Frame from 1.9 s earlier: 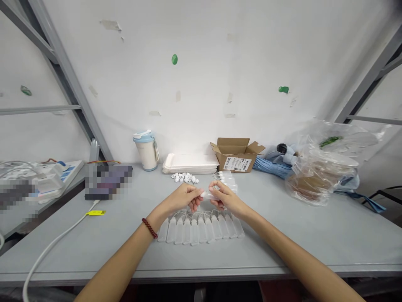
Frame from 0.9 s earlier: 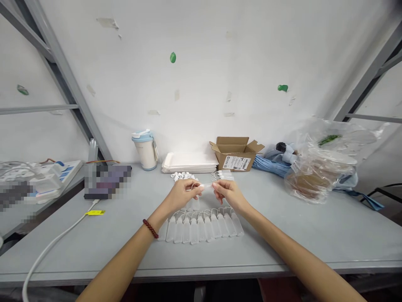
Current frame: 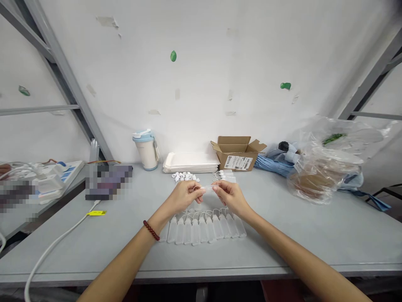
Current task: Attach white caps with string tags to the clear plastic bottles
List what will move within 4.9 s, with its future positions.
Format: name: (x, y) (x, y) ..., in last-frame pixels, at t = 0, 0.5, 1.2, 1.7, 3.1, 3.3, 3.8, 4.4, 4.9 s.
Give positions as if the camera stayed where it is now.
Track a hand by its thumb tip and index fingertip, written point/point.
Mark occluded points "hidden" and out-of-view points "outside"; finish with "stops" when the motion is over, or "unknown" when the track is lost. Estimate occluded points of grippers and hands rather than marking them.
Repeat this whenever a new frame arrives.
clear plastic bottle: (209, 190) (225, 172) stops
clear plastic bottle: hidden (197, 201) (197, 201) (197, 201) (210, 186) (208, 187) stops
small white cap: hidden hidden hidden hidden (178, 179) (188, 177) (201, 183) stops
left hand: (208, 190)/(204, 195) (171, 177)/(174, 176) (173, 182)/(181, 180) (174, 183)/(181, 182) (178, 181)/(180, 181) (188, 176)/(187, 180) (202, 182)/(203, 182) (203, 185)/(203, 185) (201, 184)/(201, 182)
right hand: (213, 186)/(212, 190) (229, 170)/(227, 173) (233, 173)/(229, 169) (232, 174)/(226, 170) (208, 193)/(204, 193) (208, 195)/(203, 195) (210, 199)/(202, 197) (211, 195)/(203, 197) (211, 190)/(211, 187)

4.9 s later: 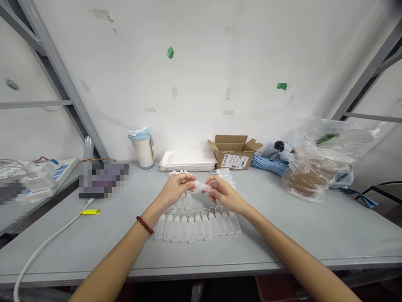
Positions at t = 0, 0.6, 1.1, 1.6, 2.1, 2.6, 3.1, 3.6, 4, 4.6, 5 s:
clear plastic bottle: (203, 186) (203, 185) (203, 184) (204, 184) (205, 186) (204, 187) (204, 184) (204, 184) (205, 185) (224, 171) (224, 172)
left hand: (198, 182)/(197, 180) (198, 179)/(196, 189) (198, 178)/(198, 186) (200, 185)/(201, 187) (201, 186)/(200, 189) (201, 185)/(197, 195) (202, 186)/(200, 186) (200, 181)/(198, 193) (200, 183)/(197, 192) (170, 177)/(174, 174) (170, 181)/(176, 175)
right hand: (207, 188)/(207, 185) (209, 186)/(211, 184) (211, 182)/(212, 183) (212, 182)/(212, 183) (212, 183)/(212, 184) (211, 184)/(210, 184) (211, 181)/(210, 182) (211, 184)/(207, 182) (211, 185)/(208, 187) (228, 171)/(226, 168) (231, 175)/(228, 172)

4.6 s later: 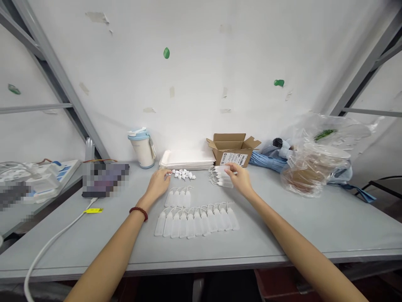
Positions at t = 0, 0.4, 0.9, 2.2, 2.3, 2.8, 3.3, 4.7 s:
clear plastic bottle: (188, 198) (188, 198) (188, 198) (198, 193) (201, 187) (197, 187) (199, 184) (201, 188)
small white cap: hidden hidden hidden (176, 182) (178, 180) (194, 181) (196, 181) (198, 187)
left hand: (170, 176)/(173, 173) (170, 180)/(176, 174) (176, 179)/(185, 176) (174, 182)/(181, 182) (177, 180)/(183, 179) (195, 181)/(197, 179) (197, 180)/(198, 180) (201, 184)/(200, 193)
right hand: (226, 170)/(224, 166) (229, 173)/(227, 170) (231, 176)/(224, 169) (202, 195)/(195, 198) (204, 191)/(198, 194) (207, 195)/(200, 197) (208, 190)/(206, 191) (206, 189)/(208, 187)

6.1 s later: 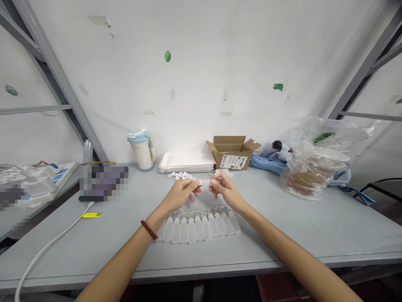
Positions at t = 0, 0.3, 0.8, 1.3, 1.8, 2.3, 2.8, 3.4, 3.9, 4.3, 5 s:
clear plastic bottle: (205, 183) (203, 184) (205, 187) (206, 187) (224, 171) (224, 174) (224, 173) (224, 173) (224, 173) hidden hidden
clear plastic bottle: (234, 223) (234, 223) (234, 223) (234, 223) (234, 223) (234, 223) (234, 223) (235, 224) (241, 219) (229, 195) (202, 192)
small white cap: hidden hidden hidden hidden hidden hidden hidden (174, 177) (177, 179) (182, 181) (197, 186)
left hand: (202, 181)/(202, 191) (199, 177)/(198, 191) (203, 186)/(198, 195) (201, 188)/(201, 191) (168, 179)/(174, 175) (168, 180)/(171, 180) (166, 180)/(170, 180) (173, 180)/(175, 177) (178, 181)/(177, 179) (184, 181)/(181, 177) (198, 187)/(196, 185)
right hand: (212, 180)/(214, 181) (208, 186)/(209, 183) (210, 183)/(211, 188) (210, 180)/(213, 187) (227, 170)/(230, 169) (230, 178)/(229, 175) (231, 181)/(231, 178) (233, 208)/(234, 215) (234, 217)/(239, 222) (228, 201)/(228, 199) (204, 197)/(212, 195)

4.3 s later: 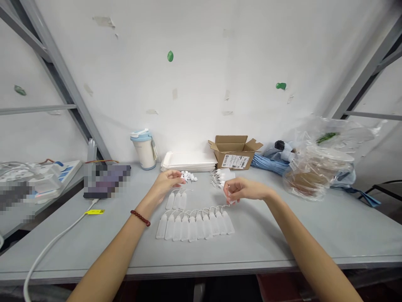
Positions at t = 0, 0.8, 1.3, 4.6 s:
clear plastic bottle: (229, 194) (203, 191) (205, 190) (204, 183)
small white cap: (183, 180) (198, 185) (198, 187) (196, 182)
left hand: (185, 179)/(182, 176) (199, 186)/(197, 184) (200, 190)/(198, 184) (198, 182)/(198, 182)
right hand: (228, 200)/(229, 198) (205, 195)/(213, 194) (208, 187)/(213, 187) unknown

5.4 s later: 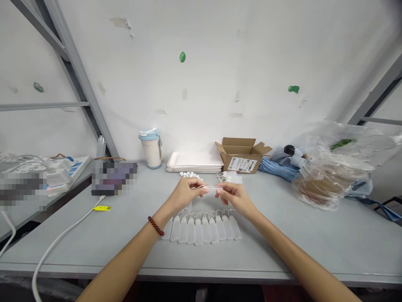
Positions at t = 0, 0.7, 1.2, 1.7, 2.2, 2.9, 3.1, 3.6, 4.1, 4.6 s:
clear plastic bottle: (212, 189) (209, 190) (211, 193) (211, 189) (213, 193) (234, 174) (235, 175) stops
left hand: (210, 190)/(209, 190) (208, 181)/(201, 196) (210, 188)/(204, 198) (209, 184)/(207, 195) (211, 191)/(206, 201) (177, 179)/(183, 174) (180, 180)/(187, 174) (184, 180)/(186, 179) (186, 180)/(188, 179) (189, 181)/(190, 179)
right hand: (217, 190)/(214, 192) (215, 192)/(212, 188) (217, 190)/(215, 193) (219, 188)/(216, 191) (217, 189)/(222, 200) (240, 174)/(239, 173) (240, 176)/(239, 174) (238, 186)/(239, 183) (238, 190)/(240, 186) (237, 193)/(239, 190)

